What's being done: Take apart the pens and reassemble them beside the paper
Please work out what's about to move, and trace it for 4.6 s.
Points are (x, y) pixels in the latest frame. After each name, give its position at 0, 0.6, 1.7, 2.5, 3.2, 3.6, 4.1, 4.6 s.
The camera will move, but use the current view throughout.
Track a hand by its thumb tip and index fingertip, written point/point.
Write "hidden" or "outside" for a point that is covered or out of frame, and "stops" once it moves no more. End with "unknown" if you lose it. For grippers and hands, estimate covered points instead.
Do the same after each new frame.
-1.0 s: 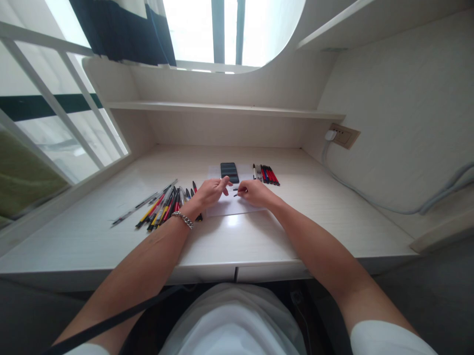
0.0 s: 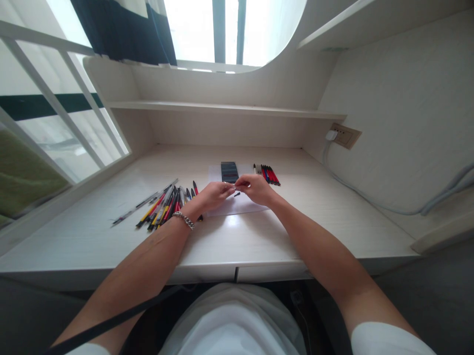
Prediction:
black ink refill: (239, 189) (239, 189) (239, 189) (239, 189) (239, 189) (241, 189) (241, 193) (239, 177)
left hand: (236, 190)/(236, 194) (233, 183)/(235, 186) (236, 189)/(234, 192) (235, 192)/(234, 193) (234, 185)/(233, 189) (232, 183)/(231, 186) (233, 187)/(231, 190) (228, 184)/(228, 186)
right hand: (237, 188)/(235, 187) (238, 186)/(236, 188) (239, 184)/(235, 185) (235, 188)/(233, 187) (242, 180)/(240, 183) (246, 188)/(245, 188) (246, 193)/(246, 196) (250, 181)/(245, 181)

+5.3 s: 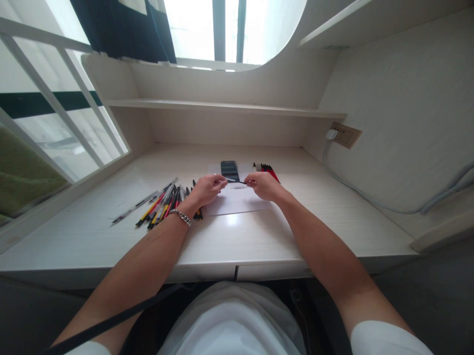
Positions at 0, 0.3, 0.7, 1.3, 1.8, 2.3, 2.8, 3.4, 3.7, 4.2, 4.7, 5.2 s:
black ink refill: (236, 181) (237, 184) (232, 188) (230, 186) (226, 181) (226, 182) stops
left hand: (228, 182)/(227, 184) (229, 189)/(229, 187) (233, 194)/(235, 193) (233, 193)/(237, 189) (227, 184)/(227, 181) (229, 186)/(228, 182) (228, 186)/(229, 183) (224, 186)/(225, 183) (222, 187)/(226, 182) (228, 186)/(227, 187) stops
right hand: (249, 184)/(244, 185) (249, 185)/(243, 185) (238, 188)/(235, 188) (236, 184)/(235, 187) (243, 187)/(240, 187) (240, 189)/(239, 190) (240, 187)/(239, 187) (243, 192)/(237, 190) (236, 193)/(229, 193) (239, 187)/(233, 189) (240, 183)/(235, 184) (240, 184)/(234, 185)

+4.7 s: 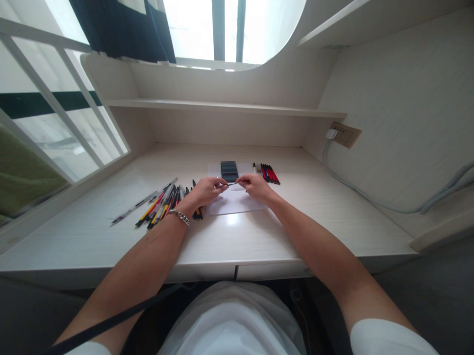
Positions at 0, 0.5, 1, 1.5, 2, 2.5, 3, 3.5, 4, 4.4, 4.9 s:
clear pen front section: (236, 188) (236, 188) (236, 188) (240, 189) (246, 181) (244, 183) (244, 183) (241, 186) (237, 188) stops
right hand: (240, 183)/(235, 184) (239, 184)/(234, 185) (239, 179)/(235, 181) (243, 186)/(241, 187) (249, 183)/(246, 182) (248, 184)/(245, 183) (248, 184)/(245, 183) (245, 187)/(241, 186) (239, 188)/(235, 188) stops

